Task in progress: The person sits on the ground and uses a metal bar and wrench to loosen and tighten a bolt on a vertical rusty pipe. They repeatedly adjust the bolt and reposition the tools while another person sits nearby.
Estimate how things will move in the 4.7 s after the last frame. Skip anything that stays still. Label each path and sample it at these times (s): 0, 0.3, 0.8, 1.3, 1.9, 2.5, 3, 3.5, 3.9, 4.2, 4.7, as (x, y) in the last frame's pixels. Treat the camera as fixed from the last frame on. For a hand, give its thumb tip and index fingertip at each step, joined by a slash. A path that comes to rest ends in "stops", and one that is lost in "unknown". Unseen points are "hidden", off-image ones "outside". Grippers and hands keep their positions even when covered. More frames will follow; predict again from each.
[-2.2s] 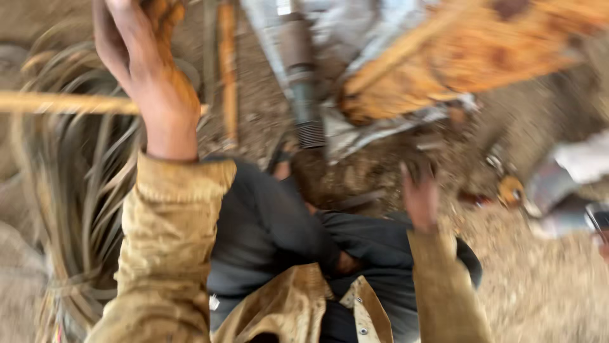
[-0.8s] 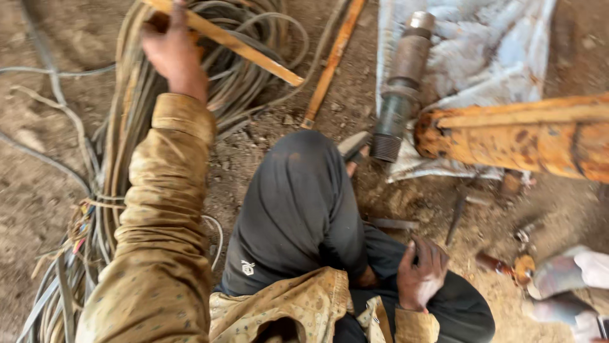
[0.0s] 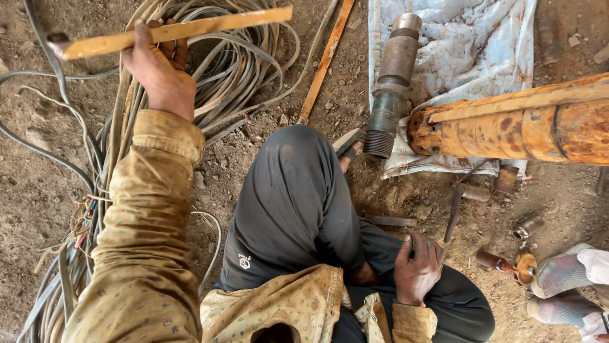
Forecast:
rusty flat metal bar with bent ends: (171, 31) (182, 30) (221, 56) (217, 37) (205, 45) stops
left hand: (135, 22)/(133, 23) (142, 29)/(135, 14) (181, 36)/(177, 23) (169, 24)/(162, 9) (240, 121)/(243, 109) (258, 111)/(248, 111) (308, 68)/(308, 69) (330, 92)/(319, 90) (333, 104)/(313, 95) (331, 105)/(312, 105) (341, 91)/(332, 84)
right hand: (408, 237)/(411, 232) (408, 237)/(410, 231) (409, 239)/(411, 235) (412, 245)/(415, 239) (406, 242)/(408, 236) (415, 248)/(418, 242) (422, 256)/(423, 249) (415, 249)/(418, 243) stops

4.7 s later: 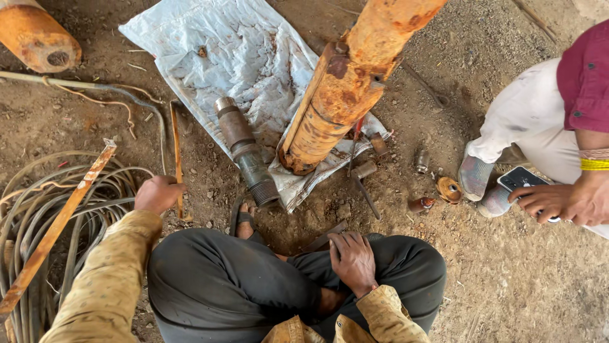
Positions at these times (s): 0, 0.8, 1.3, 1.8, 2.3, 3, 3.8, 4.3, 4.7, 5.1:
rusty flat metal bar with bent ends: (177, 157) (216, 194) (289, 236) (321, 258) (386, 228) (421, 242) (426, 265) (399, 275) (398, 274) (407, 259)
left hand: (190, 180)/(184, 178) (214, 201)/(220, 212) (293, 244)/(295, 255) (326, 291)/(318, 302) (279, 207)/(280, 195) (289, 230)/(291, 211) (309, 253)/(309, 239) (314, 253)/(315, 240) (310, 254)/(313, 246) (314, 262)/(313, 237)
right hand: (332, 242)/(332, 235) (337, 252)/(337, 246) (333, 254)/(334, 243) (354, 247)/(323, 248) (404, 227)/(397, 224) (428, 240)/(417, 231) (404, 257)/(397, 248) (371, 268)/(365, 259) (365, 268)/(358, 262) (375, 262)/(371, 250)

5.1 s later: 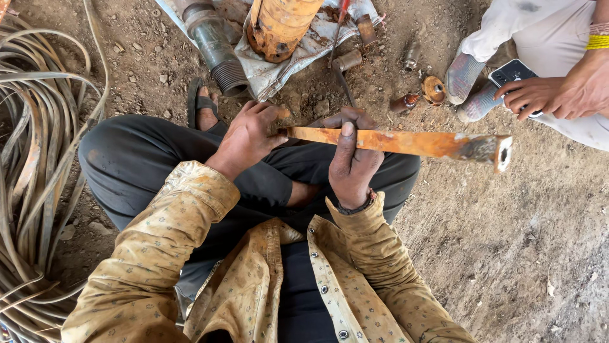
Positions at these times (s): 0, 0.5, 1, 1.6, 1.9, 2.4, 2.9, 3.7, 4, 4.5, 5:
rusty flat metal bar with bent ends: (381, 141) (405, 131) (438, 74) (401, 75) (396, 63) (433, 54) (388, 85) (371, 121) (390, 143) (384, 140) (386, 160)
left hand: (284, 142)/(284, 116) (282, 146)/(279, 109) (292, 141)/(291, 130) (296, 150)/(297, 145) (281, 140)/(282, 140) (288, 135)/(289, 129) (293, 147)/(290, 130) (289, 135)/(285, 126) (295, 125)/(294, 115) (294, 126)/(297, 116) (284, 123)/(296, 112)
right hand: (350, 125)/(346, 114) (375, 112)/(363, 107) (437, 64)/(426, 52) (431, 27)/(414, 39) (418, 40)/(408, 33) (420, 61)/(433, 36) (357, 96)/(372, 79) (348, 124)/(376, 88) (374, 133)/(391, 117) (320, 125)/(328, 113) (307, 127)/(306, 116)

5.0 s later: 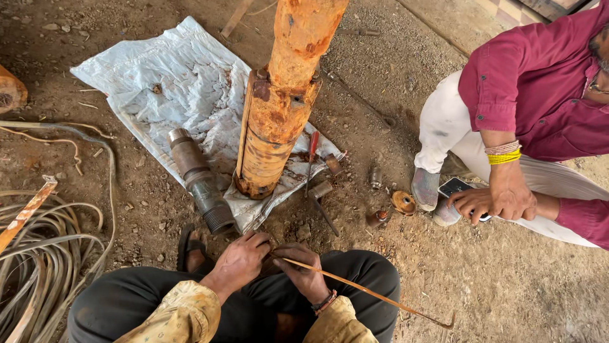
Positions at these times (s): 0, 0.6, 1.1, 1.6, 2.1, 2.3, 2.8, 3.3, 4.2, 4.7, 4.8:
rusty flat metal bar with bent ends: (360, 287) (334, 296) (322, 303) (329, 302) (330, 322) (321, 333) (334, 313) (335, 317) (328, 317) (338, 311) (338, 295)
left hand: (257, 259)/(268, 247) (259, 255)/(269, 240) (259, 256)/(270, 238) (259, 256)/(271, 238) (258, 258)/(272, 236) (265, 264)/(273, 244) (141, 35)/outside outside (219, 110)/(277, 100) (125, 140)/(208, 109) (113, 152)/(190, 124)
right hand: (276, 262)/(275, 252) (273, 266)/(273, 258) (271, 266)/(271, 257) (271, 267)/(271, 259) (279, 270)/(268, 257) (273, 274)/(272, 261) (334, 300)/(289, 253) (351, 308)/(298, 257) (333, 294)/(286, 251) (300, 272)/(291, 255) (281, 246)/(280, 234)

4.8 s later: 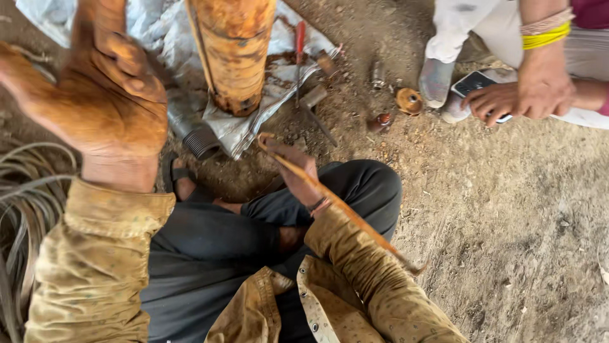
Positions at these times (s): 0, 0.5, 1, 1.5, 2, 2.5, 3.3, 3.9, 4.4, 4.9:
rusty flat metal bar with bent ends: (335, 200) (322, 140) (309, 138) (302, 143) (282, 155) (300, 145) (296, 142) (303, 142) (297, 143) (289, 139)
left hand: outside/(98, 2) (82, 104)/(120, 98) (73, 99)/(110, 85) (81, 102)/(107, 79) (88, 104)/(119, 79) (111, 97)/(140, 78) (105, 86)/(140, 82) (233, 104)/(243, 107) (239, 97)/(240, 102) (231, 99)/(235, 102)
right hand: (270, 158)/(267, 146) (250, 108)/(251, 99) (243, 112)/(242, 101) (241, 113)/(241, 103) (237, 115)/(235, 106) (237, 111)/(235, 102) (237, 110)/(237, 100) (240, 111)/(240, 103) stops

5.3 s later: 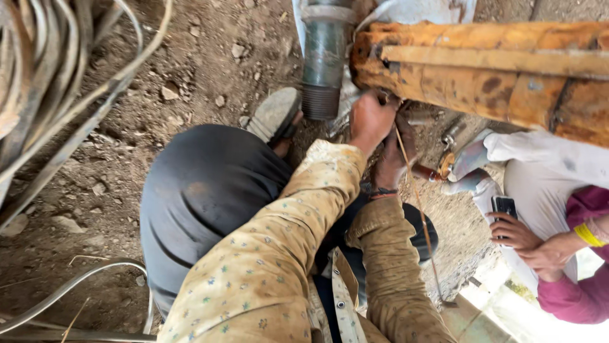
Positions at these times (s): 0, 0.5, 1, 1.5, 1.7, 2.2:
rusty flat metal bar with bent ends: (419, 200) (381, 210) (378, 207) (383, 203) (394, 195) (393, 195)
left hand: (397, 98)/(387, 95) (393, 105)/(390, 103) (396, 113)/(394, 112) (395, 113)/(394, 116) (397, 114)/(392, 112) (396, 111)/(389, 108)
right hand: (394, 124)/(397, 114) (389, 195)/(392, 187) (389, 190)/(393, 188) (396, 182)/(406, 181) (411, 179)/(427, 177) (413, 177)/(426, 173)

